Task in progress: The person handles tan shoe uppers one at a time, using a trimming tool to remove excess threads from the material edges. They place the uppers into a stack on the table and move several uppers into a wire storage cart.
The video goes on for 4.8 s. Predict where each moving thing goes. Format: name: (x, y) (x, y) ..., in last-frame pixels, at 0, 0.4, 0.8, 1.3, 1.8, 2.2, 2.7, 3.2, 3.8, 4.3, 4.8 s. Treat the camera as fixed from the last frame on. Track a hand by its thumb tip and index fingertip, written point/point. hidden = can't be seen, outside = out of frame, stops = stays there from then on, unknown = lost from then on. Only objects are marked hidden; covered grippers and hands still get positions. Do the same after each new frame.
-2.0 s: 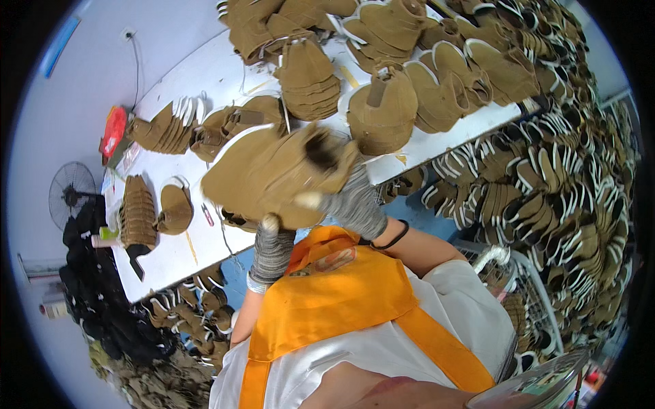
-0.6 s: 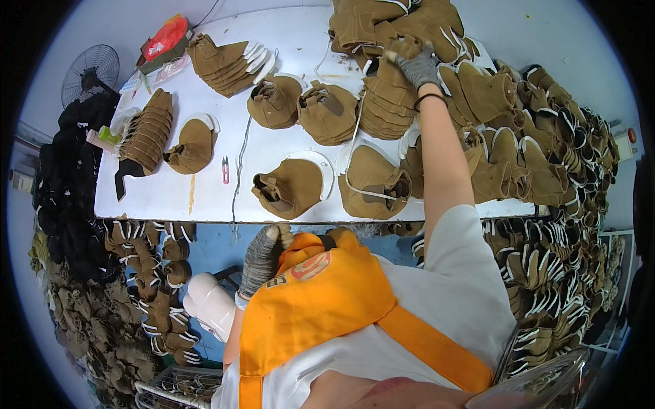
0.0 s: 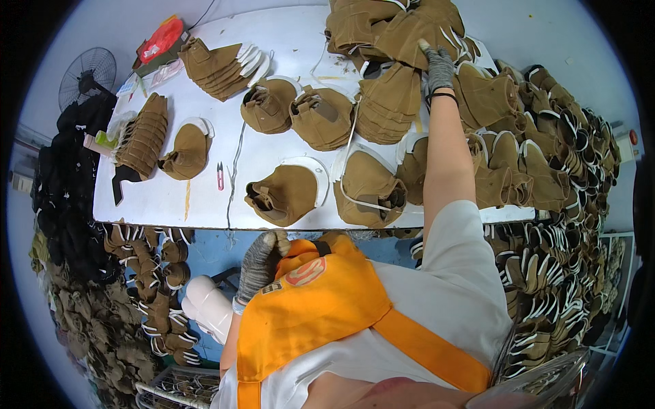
tan shoe upper with white toe edge: (407, 43) (409, 54) (407, 68) (398, 70) (397, 79) (381, 82) (398, 77) stops
left hand: (267, 237)/(280, 237) (274, 231)/(287, 236) (275, 228)/(287, 231) (274, 231)/(285, 235) (275, 225)/(286, 223) (278, 229)/(290, 228) (270, 290)/(265, 286) (291, 303)/(295, 299) (277, 305)/(279, 301) (246, 302)/(247, 300) (227, 296)/(227, 291)
right hand: (420, 41)/(435, 44) (436, 57)/(435, 55) (424, 78)/(425, 73) (403, 53)/(426, 46) (390, 81)/(419, 59) (385, 68)/(408, 49) (347, 131)/(344, 114) (300, 274)/(304, 268) (368, 294)/(374, 291) (326, 284)/(331, 280) (220, 235)/(222, 228)

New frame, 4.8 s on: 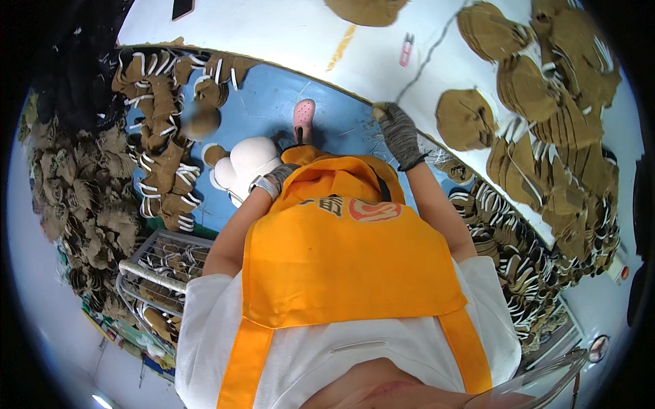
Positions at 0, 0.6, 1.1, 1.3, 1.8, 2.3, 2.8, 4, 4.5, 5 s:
left hand: (297, 174)/(293, 166) (297, 175)/(295, 167) (277, 151)/(274, 142) (265, 133)/(262, 124) (255, 41)/(261, 38) outside (340, 6)/outside unknown
right hand: (373, 115)/(375, 106) (328, 77)/(335, 54) (332, 76)/(336, 56) (334, 74)/(336, 57) (372, 26)/(412, 7) outside unknown

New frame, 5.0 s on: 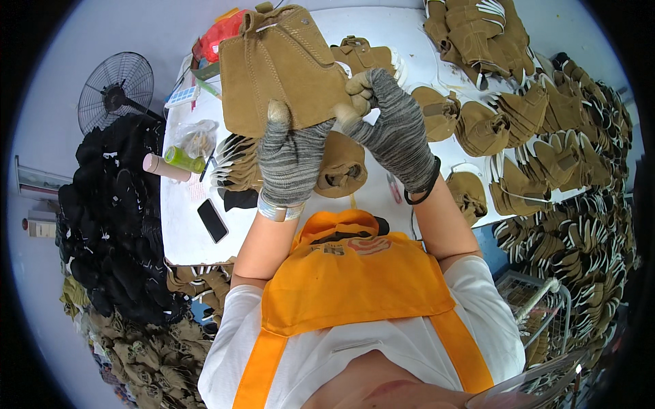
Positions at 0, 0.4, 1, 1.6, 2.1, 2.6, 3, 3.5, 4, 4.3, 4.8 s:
tan shoe upper with white toe edge: (285, 74) (287, 75) (283, 82) (289, 80) (292, 77) (296, 79) (303, 80) (301, 79) (310, 94) (332, 95) (352, 103)
left hand: (272, 106)/(301, 81) (271, 106)/(304, 83) (310, 112)/(309, 88) (314, 110)/(314, 91) (332, 117)/(321, 89) (297, 103)/(315, 86) (309, 109)/(315, 84) (273, 108)/(298, 80) (252, 133)/(296, 96) (271, 133)/(297, 105) (320, 146)/(325, 113)
right hand: (336, 117)/(350, 91) (342, 115)/(351, 95) (358, 114)/(359, 101) (356, 125)/(366, 109) (356, 116)/(363, 106) (364, 111)/(374, 103) (367, 107)/(380, 90) (356, 126)/(346, 122) (345, 136)/(347, 107) (380, 122)/(366, 96) (369, 148)/(377, 116)

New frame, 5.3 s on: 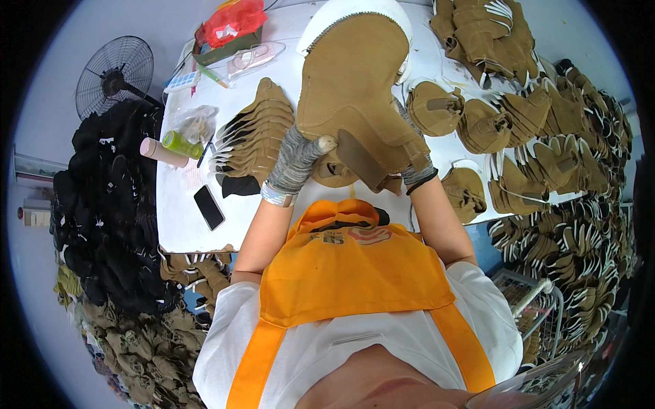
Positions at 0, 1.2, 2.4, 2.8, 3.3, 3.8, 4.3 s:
tan shoe upper with white toe edge: (355, 94) (340, 151) (341, 159) stops
tan shoe upper with white toe edge: (382, 46) (382, 46) (377, 34) (363, 39) (379, 22) (364, 95) (272, 95)
left hand: (331, 141)/(329, 110) (309, 169)/(314, 165) (345, 160)/(334, 151) (348, 161)/(339, 149) (325, 114)/(336, 96) (321, 83)/(357, 75) (276, 78)/(306, 60)
right hand: (372, 129)/(374, 102) (368, 155)/(367, 162) (371, 54)/(374, 42) (371, 26)/(373, 21) outside (420, 93)/(421, 66) (418, 119)/(415, 117)

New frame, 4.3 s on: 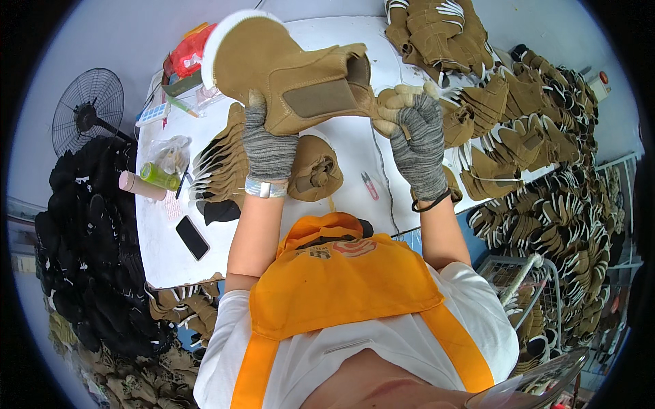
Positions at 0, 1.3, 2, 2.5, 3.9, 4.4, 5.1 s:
tan shoe upper with white toe edge: (292, 80) (334, 105) (303, 107) (297, 108) (323, 113) (299, 121) (294, 127)
left hand: (253, 96)/(278, 78) (278, 110)/(303, 91) (273, 102)/(306, 94) (256, 113)/(288, 101) (322, 142)/(313, 124) (304, 136)/(294, 110) (289, 143)/(285, 110)
right hand: (386, 119)/(383, 117) (399, 103)/(366, 102) (363, 127)/(353, 103) (356, 124)/(352, 98) (343, 127)/(341, 120) (363, 109)/(370, 100) (356, 115)/(356, 96)

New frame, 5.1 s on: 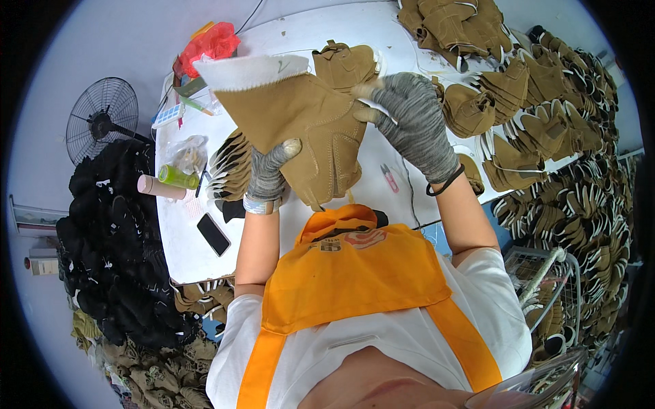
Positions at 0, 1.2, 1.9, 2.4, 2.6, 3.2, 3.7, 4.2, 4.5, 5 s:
tan shoe upper with white toe edge: (305, 125) (342, 208) (329, 205) (339, 213) stops
pink thread snips: (389, 178) (389, 178) (400, 146) (362, 170) (363, 172) (365, 177) (372, 160) (364, 173) (363, 176) (362, 180)
left hand: (295, 146)/(292, 110) (346, 193)/(340, 176) (350, 202)/(336, 182) (363, 200)/(351, 186) (361, 202)/(352, 188) (366, 205)/(355, 193) (362, 212)/(352, 193) (361, 210)/(345, 194) (361, 215)/(348, 195) (362, 212)/(352, 190)
right hand: (365, 111)/(364, 91) (400, 165)/(406, 162) (399, 141)/(389, 151) (371, 175)/(351, 155) (371, 169)/(354, 159) (372, 170)/(356, 166) (384, 157)/(371, 146) (378, 169)/(361, 159) (377, 173)/(363, 162) (373, 177)/(349, 166)

